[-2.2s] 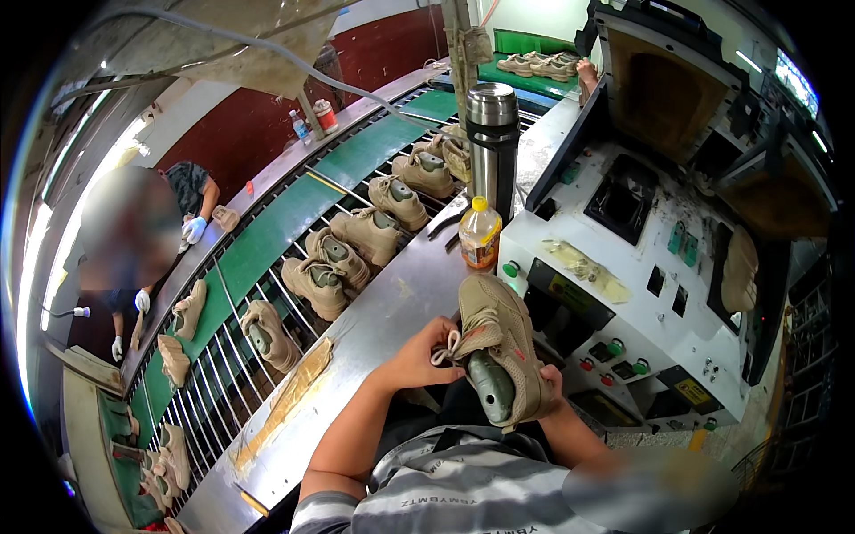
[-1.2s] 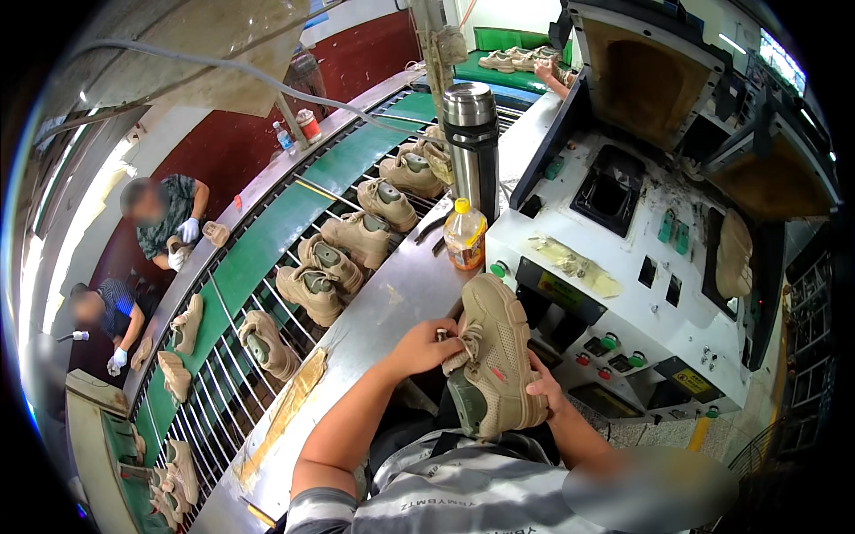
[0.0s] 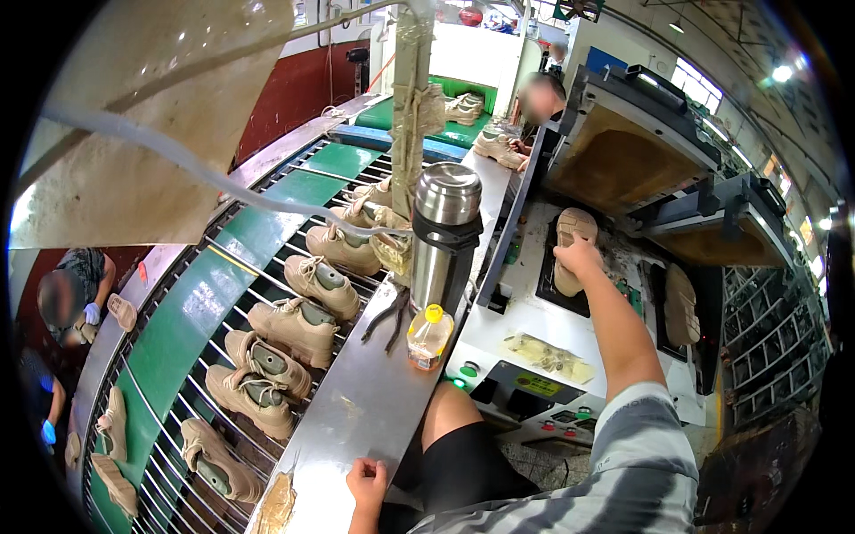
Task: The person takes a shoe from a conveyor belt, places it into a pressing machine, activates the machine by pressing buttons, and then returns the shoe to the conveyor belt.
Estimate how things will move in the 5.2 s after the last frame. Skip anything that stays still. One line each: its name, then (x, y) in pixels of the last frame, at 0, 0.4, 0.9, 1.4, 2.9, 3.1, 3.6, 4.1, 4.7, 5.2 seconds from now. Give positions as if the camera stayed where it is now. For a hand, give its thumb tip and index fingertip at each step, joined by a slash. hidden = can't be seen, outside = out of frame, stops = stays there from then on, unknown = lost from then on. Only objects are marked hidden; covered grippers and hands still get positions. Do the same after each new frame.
beige sneaker on green last: (574, 250) (576, 253) (588, 266) stops
beige sneaker on green last: (681, 306) (681, 306) (681, 306) (675, 305) outside (195, 525) (194, 500) stops
beige sneaker on green last: (115, 485) (115, 485) (115, 485) (115, 485) (115, 485) (115, 485) (115, 485) (112, 480) (131, 504) outside
left hand: (379, 463)/(374, 467) (375, 461)/(372, 467) (437, 413)/(433, 402) (413, 433)/(421, 423) outside (196, 532)/(185, 518) (183, 505)/(181, 503) (144, 497)/(121, 480) (131, 508)/(125, 506) outside
right hand: (559, 252)/(580, 233) (561, 252)/(579, 240) (591, 341)/(596, 328) (675, 299)/(691, 290) (450, 530)/(417, 509) (381, 477)/(374, 484) (369, 440)/(382, 449) (381, 446)/(394, 459) (375, 430)/(373, 454) (356, 466)/(341, 459)

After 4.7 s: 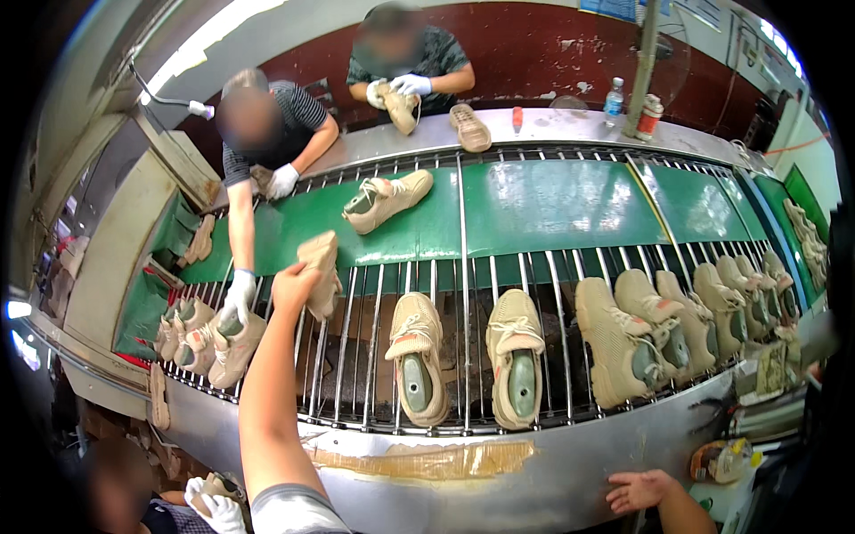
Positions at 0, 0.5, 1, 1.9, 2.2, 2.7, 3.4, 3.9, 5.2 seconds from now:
beige sneaker on green last: (318, 274) (408, 473) outside hidden hidden hidden hidden hidden hidden
left hand: (313, 277)/(306, 266) (343, 519)/(371, 483) outside outside outside unknown
right hand: (643, 474)/(611, 483) (612, 492)/(599, 468) outside outside outside outside unknown

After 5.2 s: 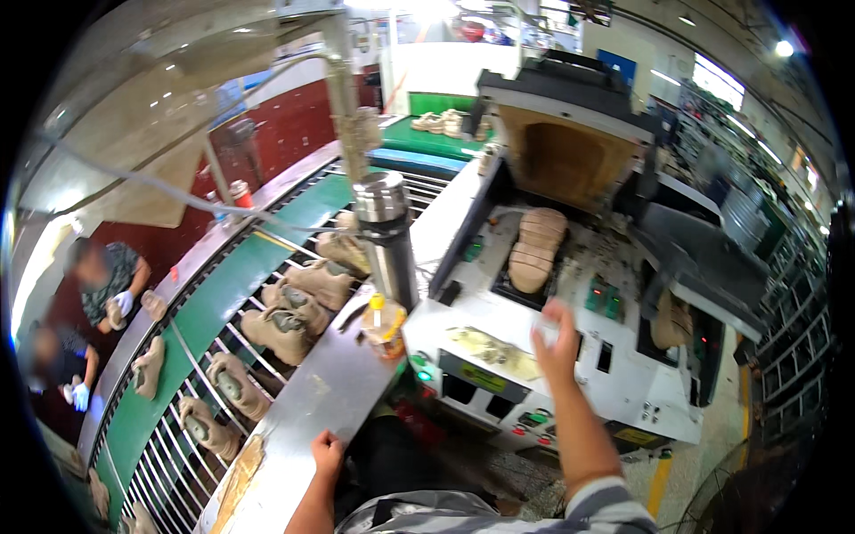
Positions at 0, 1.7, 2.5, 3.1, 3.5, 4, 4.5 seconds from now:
beige sneaker on green last: (536, 250) (184, 486) (188, 445) (193, 438) (197, 434) (192, 433) (204, 437)
left hand: (336, 442)/(339, 445) (201, 517)/(200, 502) (210, 458)/(193, 463) (212, 451)/(195, 451) (214, 449)/(197, 450) (205, 443)/(180, 450) (183, 376)/(176, 380)
right hand: (539, 330)/(549, 317) outside outside/(201, 528) (412, 433)/(405, 414) (427, 331)/(420, 317) (426, 335)/(419, 325) (424, 334)/(419, 326)

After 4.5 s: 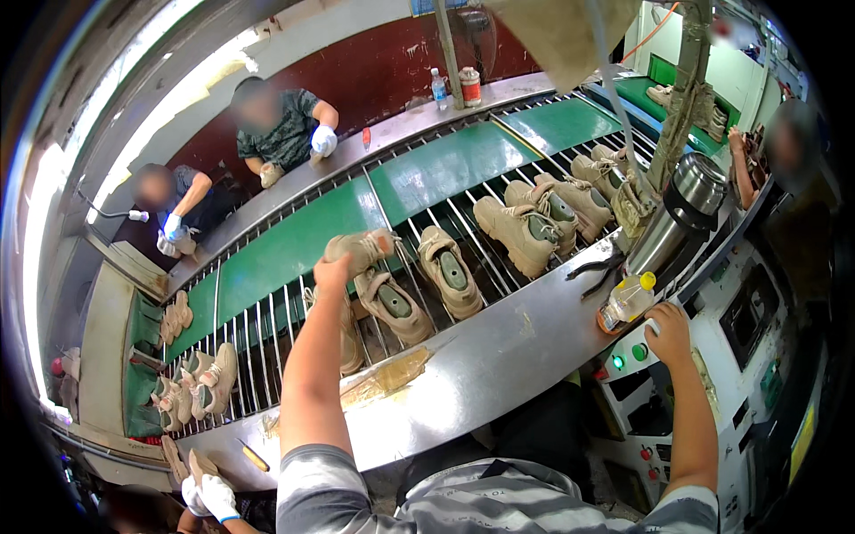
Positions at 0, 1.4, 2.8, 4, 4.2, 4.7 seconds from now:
beige sneaker on green last: (358, 251) (592, 484) (617, 459) (758, 302) stops
left hand: (343, 258)/(329, 259) (546, 483)/(573, 461) (541, 408)/(544, 406) (495, 388)/(497, 387) (557, 384)/(560, 375) (589, 392)/(594, 386)
right hand: (648, 327)/(648, 318) (616, 442)/(572, 429) (647, 455)/(618, 423) (744, 312)/(762, 311) (740, 382)/(756, 368) (796, 416)/(800, 417)

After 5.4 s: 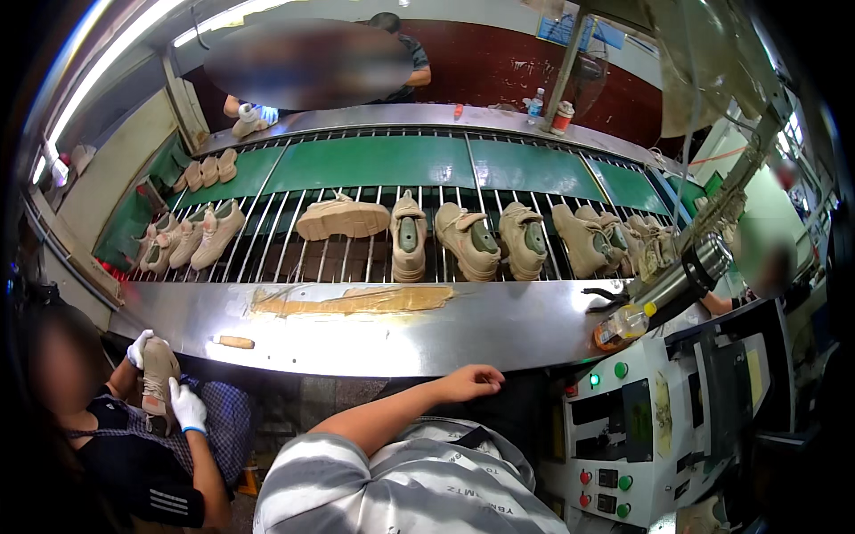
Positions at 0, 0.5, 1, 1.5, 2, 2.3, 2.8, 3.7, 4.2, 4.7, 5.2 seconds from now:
beige sneaker on green last: (634, 447) (477, 335) (359, 318) (351, 275) (361, 234) (374, 233) stops
beige sneaker on green last: (342, 219) (342, 219) (342, 219) (342, 213) (310, 191) (297, 252) (549, 363) (576, 431) (599, 474) (715, 530) (715, 503)
left hand: (495, 390)/(502, 381) (441, 372)/(434, 326) (368, 370)/(341, 333) (336, 238)/(331, 209) (304, 203)/(290, 192) (275, 269)/(300, 257) (481, 384)/(499, 347) (560, 402)/(565, 390) (582, 433)/(584, 428) (537, 453)/(537, 449) (538, 450)/(535, 447)
right hand: (684, 502)/(698, 507) (479, 377)/(472, 351) (360, 380)/(380, 333) (337, 326)/(375, 285) (348, 277)/(380, 245) (357, 272)/(381, 251) (584, 370)/(548, 337) (597, 426)/(570, 396) (625, 485)/(611, 449) (730, 533)/outside (729, 485)/(735, 497)

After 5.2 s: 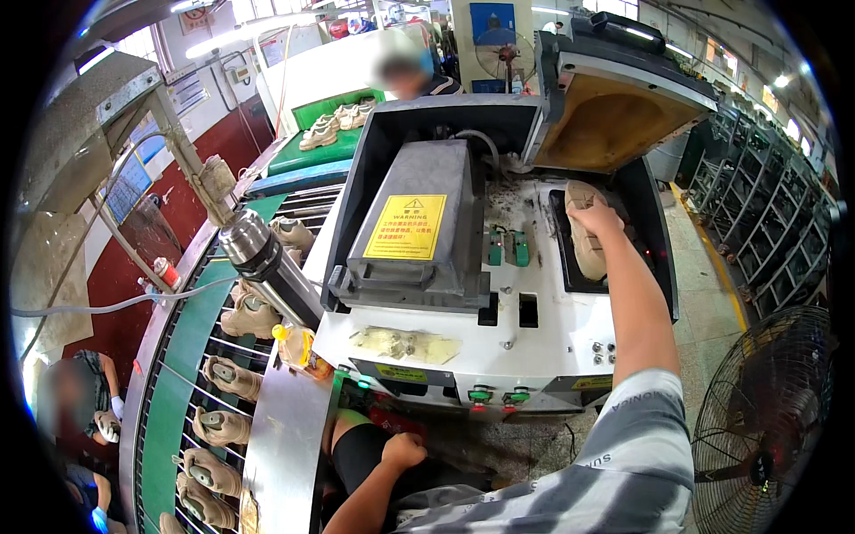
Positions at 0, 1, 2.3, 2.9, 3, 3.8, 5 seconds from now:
beige sneaker on green last: hidden (419, 229) (357, 308) outside outside (215, 490) (161, 489)
beige sneaker on green last: (170, 525) (170, 525) (170, 525) (170, 525) (170, 525) (170, 525) (202, 513)
left hand: (420, 450)/(419, 449) (441, 432)/(442, 429) (308, 508)/(294, 494) outside outside (236, 511)/(220, 505) (168, 521)/(170, 532)
right hand: (570, 212)/(595, 197) (538, 439)/(537, 437) (362, 344)/(363, 325) (314, 469)/(312, 462) (315, 465)/(315, 459) (316, 439)/(317, 436) (267, 509)/(237, 477)

